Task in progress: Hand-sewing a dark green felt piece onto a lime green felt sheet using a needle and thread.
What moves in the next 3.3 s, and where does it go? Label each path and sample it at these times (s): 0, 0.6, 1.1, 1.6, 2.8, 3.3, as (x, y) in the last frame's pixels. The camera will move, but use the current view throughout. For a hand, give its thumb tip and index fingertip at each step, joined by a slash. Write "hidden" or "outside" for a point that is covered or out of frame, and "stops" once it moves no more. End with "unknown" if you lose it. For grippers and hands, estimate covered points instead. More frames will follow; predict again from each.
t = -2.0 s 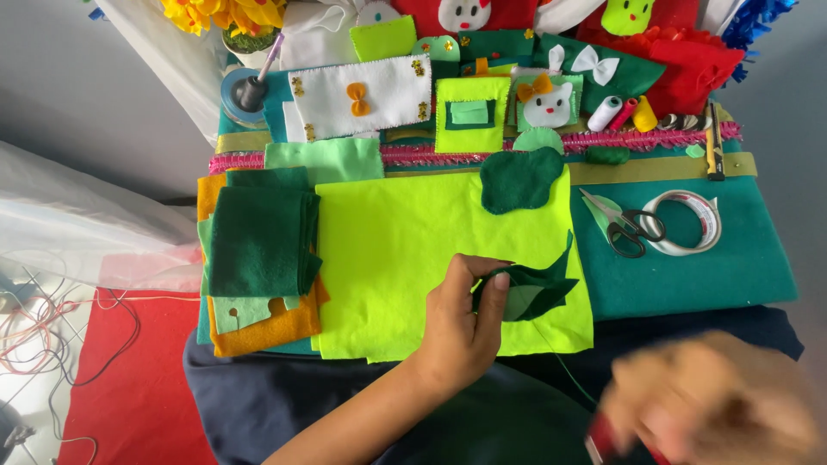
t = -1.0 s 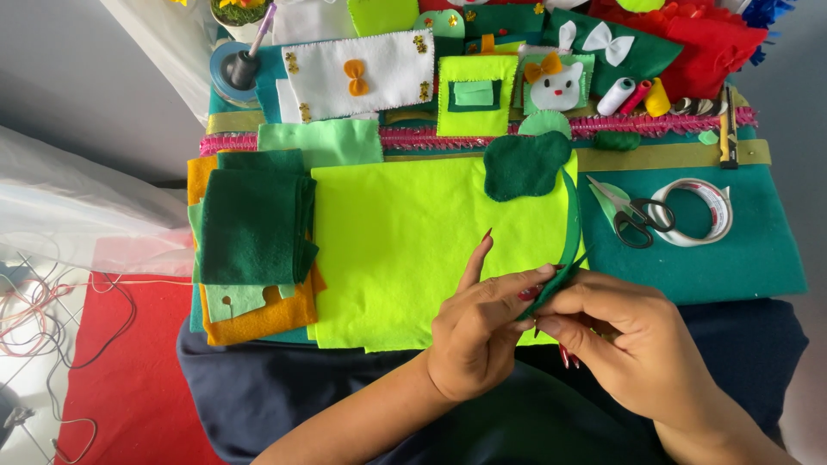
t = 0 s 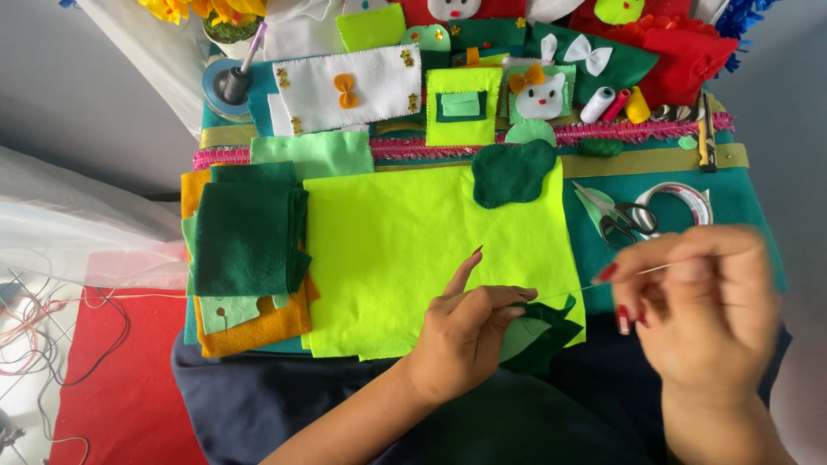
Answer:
dark green felt piece with mint patch: (536, 333) (526, 336) (519, 357) (517, 352) (521, 333) (521, 335)
sewing needle with green thread: (656, 269) (564, 284) hidden hidden (530, 287) (535, 286)
left hand: (513, 305)/(518, 304) (507, 293)/(509, 285) (494, 295)/(502, 309) (494, 295)/(502, 296) (506, 297)/(510, 294) (506, 297)/(509, 295)
right hand: (680, 261)/(670, 267) (581, 288)/(571, 281) outside/(799, 203) unknown

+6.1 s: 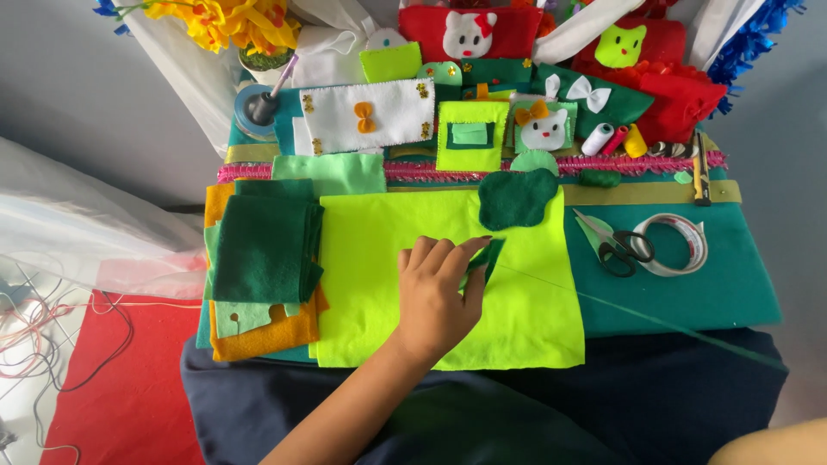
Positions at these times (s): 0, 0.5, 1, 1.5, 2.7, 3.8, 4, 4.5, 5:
dark green felt piece with mint patch: (486, 261) (529, 261) (520, 267) (521, 276) (524, 272) (520, 281) (518, 283) (509, 289) (522, 268)
sewing needle with green thread: hidden hidden (527, 280) (520, 286) (494, 303) (492, 292) (498, 292) (519, 280) (579, 224)
left hand: (471, 271)/(482, 246) (500, 277)/(515, 242) (481, 288)/(508, 257) (497, 285)/(506, 271) (480, 298)/(509, 259) (501, 307)/(509, 294) (506, 307)/(500, 298) (501, 298)/(519, 270) (492, 292)/(511, 259)

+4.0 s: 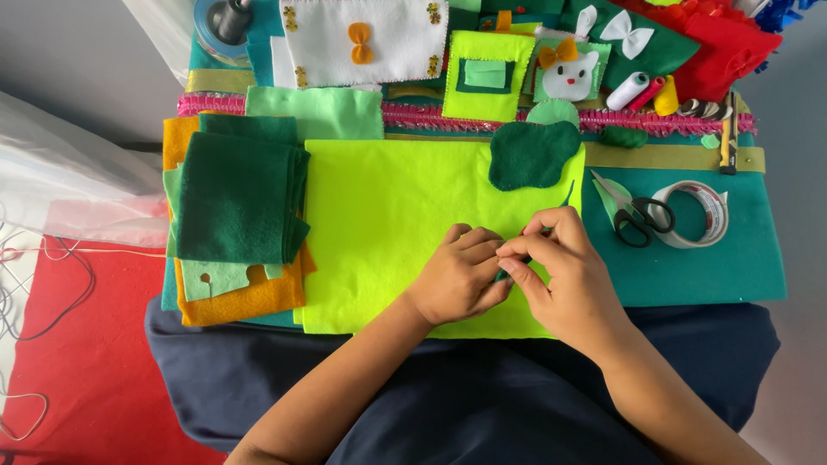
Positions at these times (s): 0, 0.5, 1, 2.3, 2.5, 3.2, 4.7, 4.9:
dark green felt piece with mint patch: (530, 252) (522, 258) (537, 236) (533, 233) (535, 233) (539, 236) stops
sewing needle with green thread: (509, 262) (535, 249) (604, 189) (515, 265) (529, 263) (501, 283) hidden hidden
left hand: (516, 278)/(507, 267) (511, 269)/(534, 238) (501, 261)/(525, 225) (501, 260)/(522, 221) (502, 259)/(523, 221) (507, 263)/(528, 229) (517, 271)/(525, 233) (511, 266)/(518, 237)
right hand: (507, 256)/(507, 253) (561, 224)/(548, 237) (624, 201)/(628, 194) (528, 265)/(515, 265) (541, 262)/(531, 264) (506, 282)/(506, 266) (701, 455)/(735, 457) (653, 415)/(667, 384)

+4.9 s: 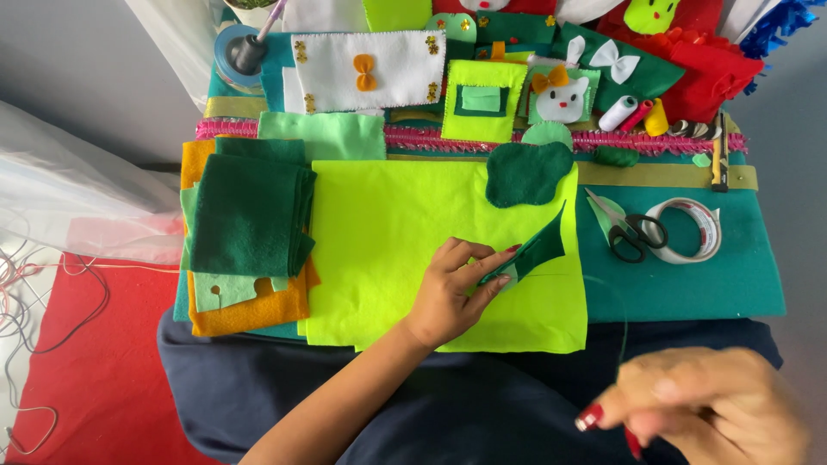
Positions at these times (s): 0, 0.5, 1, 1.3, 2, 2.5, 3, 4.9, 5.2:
dark green felt piece with mint patch: (531, 253) (531, 264) (533, 266) (539, 267) (534, 289) (515, 308) (511, 315) (533, 263) (537, 266)
sewing needle with green thread: hidden (510, 297) (507, 294) (509, 297) (557, 279) (546, 289) (520, 291) hidden hidden
left hand: (505, 277)/(511, 249) (504, 290)/(511, 263) (504, 297)/(518, 271) (507, 299)/(520, 272) (512, 291)/(520, 281) (492, 275)/(513, 258) (499, 287)/(521, 268) (524, 260)/(525, 247) (521, 276)/(528, 257)
right hand: (636, 417)/(647, 386) (518, 309)/(512, 305) (516, 307)/(508, 300) (514, 305)/(510, 304) (576, 267)/(570, 273) (566, 291)/(565, 278) (527, 301)/(517, 293) unknown

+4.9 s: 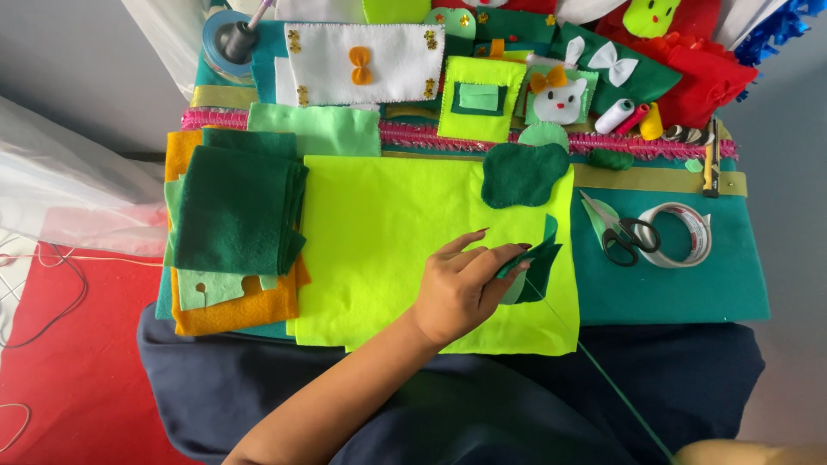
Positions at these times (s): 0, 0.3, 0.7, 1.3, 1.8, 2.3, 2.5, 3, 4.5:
dark green felt piece with mint patch: (532, 269) (537, 272) (542, 263) (537, 262) (537, 271) (521, 321) (543, 346) (555, 364) (513, 316)
sewing needle with green thread: hidden hidden (516, 290) (513, 289) (529, 289) (525, 293) (581, 270) (643, 241) (581, 311)
left hand: (523, 266)/(525, 252) (521, 281)/(528, 263) (510, 291)/(527, 256) (517, 294)/(531, 253) (516, 307)/(533, 263) (526, 321)/(516, 301) (528, 354)/(522, 327) (520, 374)/(523, 341) (522, 299)/(526, 284)

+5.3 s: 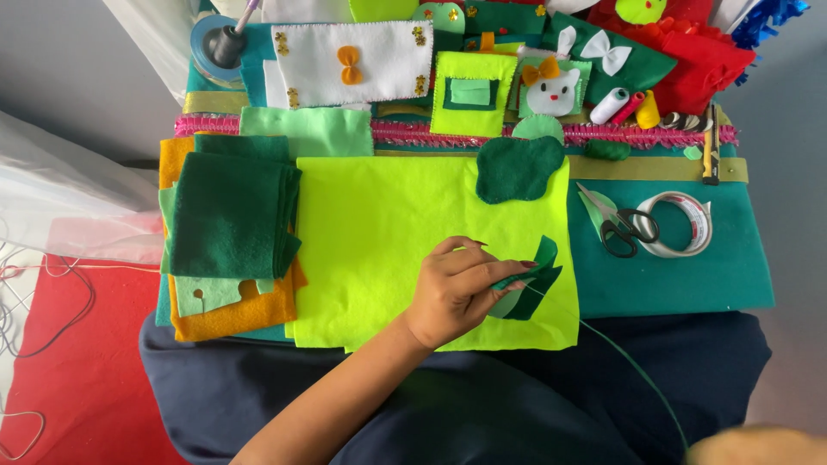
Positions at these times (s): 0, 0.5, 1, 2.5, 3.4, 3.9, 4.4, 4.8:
dark green felt piece with mint patch: (529, 284) (535, 283) (541, 280) (512, 327) (506, 330) (492, 317) (515, 284) (527, 270)
sewing needle with green thread: (543, 309) (526, 312) (526, 309) (526, 308) (551, 309) (547, 308) (543, 307) (540, 306)
left hand: (521, 283)/(526, 267) (522, 293)/(531, 273) (519, 302)/(533, 280) (519, 296)/(527, 278) (516, 280)/(521, 276) (494, 277)/(496, 283) (518, 276)/(511, 257) (513, 277)/(521, 260)
right hand: (668, 431)/(696, 425) (534, 324)/(530, 327) (535, 317)/(532, 325) (532, 321)/(536, 330) (574, 318)/(551, 299) unknown

